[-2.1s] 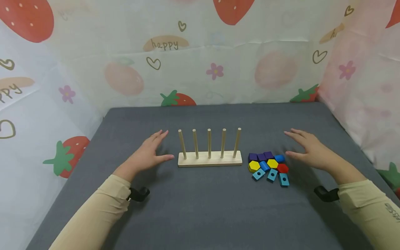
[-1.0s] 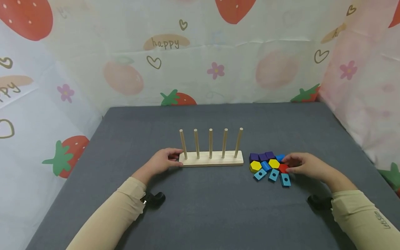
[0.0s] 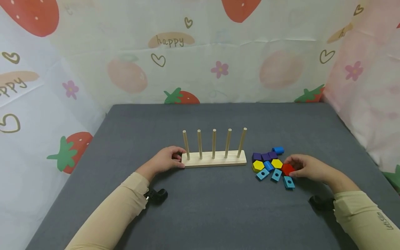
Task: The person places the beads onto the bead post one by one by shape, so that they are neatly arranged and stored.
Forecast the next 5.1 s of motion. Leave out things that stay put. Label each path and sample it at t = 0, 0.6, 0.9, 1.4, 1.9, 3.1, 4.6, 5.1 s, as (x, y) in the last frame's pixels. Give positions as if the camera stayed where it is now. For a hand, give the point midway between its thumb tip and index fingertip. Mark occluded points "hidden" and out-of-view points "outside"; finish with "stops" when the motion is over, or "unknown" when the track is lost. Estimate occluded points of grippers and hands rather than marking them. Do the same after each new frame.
red hexagonal bead: (288, 169) (287, 154) (279, 139) (253, 116) (217, 116) (184, 128) (187, 152) (188, 155)
right hand: (277, 166) (277, 154) (270, 140) (247, 118) (213, 118) (183, 128) (189, 150) (190, 152)

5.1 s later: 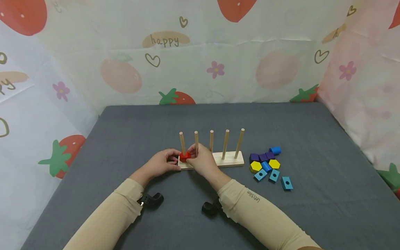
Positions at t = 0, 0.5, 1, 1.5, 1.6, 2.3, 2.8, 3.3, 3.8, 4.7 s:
yellow hexagonal bead: (274, 165) (274, 165) (274, 165) (274, 165) (274, 165) (274, 165) (274, 165) (273, 164) (274, 165) (273, 153)
right hand: (186, 154) (187, 153) (191, 151) (202, 152) (206, 152) (252, 146) (267, 154) (265, 161) (264, 162) (265, 153)

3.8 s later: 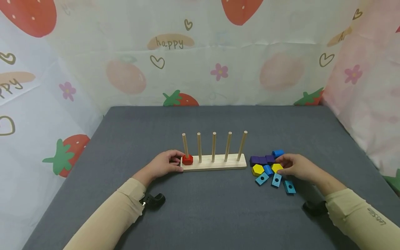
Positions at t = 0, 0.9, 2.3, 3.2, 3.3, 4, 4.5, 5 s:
yellow hexagonal bead: (277, 168) (276, 156) (205, 126) (184, 130) (184, 132) (185, 142) (186, 150) (187, 153)
right hand: (267, 165) (268, 156) (202, 128) (182, 131) (182, 132) (186, 137) (187, 147) (188, 150)

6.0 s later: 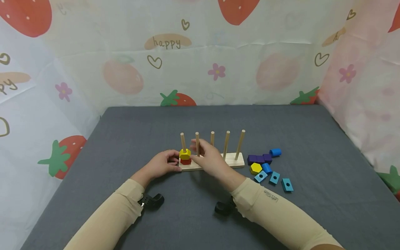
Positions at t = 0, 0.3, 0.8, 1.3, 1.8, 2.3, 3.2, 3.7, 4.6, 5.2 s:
yellow hexagonal bead: (256, 168) (256, 168) (256, 168) (256, 168) (256, 168) (255, 170) (253, 170) (251, 154) (210, 126) (184, 126)
right hand: (189, 147) (193, 146) (210, 147) (239, 149) (249, 159) (248, 165) (246, 167) (245, 153) (209, 129) (185, 128)

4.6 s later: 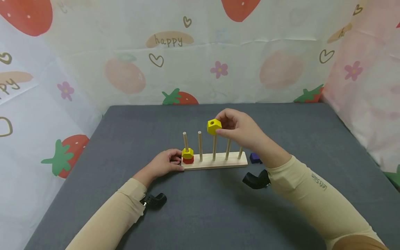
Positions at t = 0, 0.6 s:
yellow hexagonal bead: (214, 127) (187, 126)
right hand: (212, 128) (187, 127)

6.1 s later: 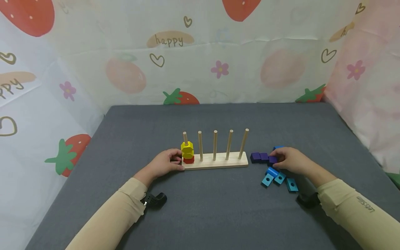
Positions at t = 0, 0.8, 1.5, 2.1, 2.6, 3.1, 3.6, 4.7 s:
purple cube bead: (273, 160) (273, 140) (247, 120) (209, 123) (198, 128) (199, 133) (200, 138) (201, 154)
right hand: (264, 159) (264, 140) (239, 119) (206, 125) (197, 129) (197, 132) (200, 132) (201, 151)

